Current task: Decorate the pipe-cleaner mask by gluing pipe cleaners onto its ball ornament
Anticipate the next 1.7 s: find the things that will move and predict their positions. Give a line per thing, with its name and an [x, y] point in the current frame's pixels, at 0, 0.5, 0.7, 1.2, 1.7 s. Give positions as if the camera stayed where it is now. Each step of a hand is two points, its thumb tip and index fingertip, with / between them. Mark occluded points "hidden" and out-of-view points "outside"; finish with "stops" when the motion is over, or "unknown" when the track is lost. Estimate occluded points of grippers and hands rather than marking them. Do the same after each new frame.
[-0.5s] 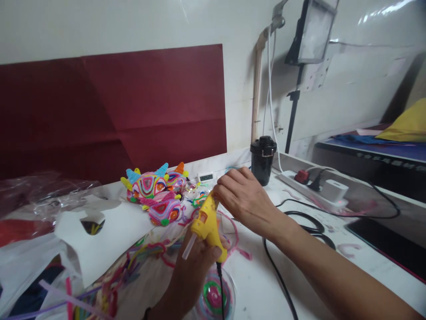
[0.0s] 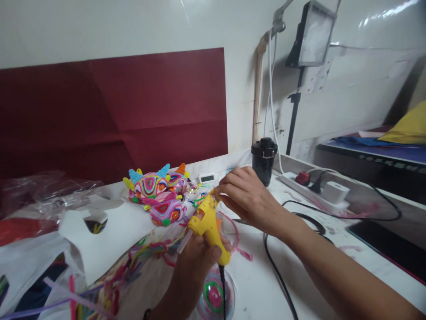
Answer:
right hand: [218, 195]/[215, 197] [216, 196]/[220, 202] [218, 194]/[222, 202] [222, 194]/[222, 196] [222, 193]/[221, 198]

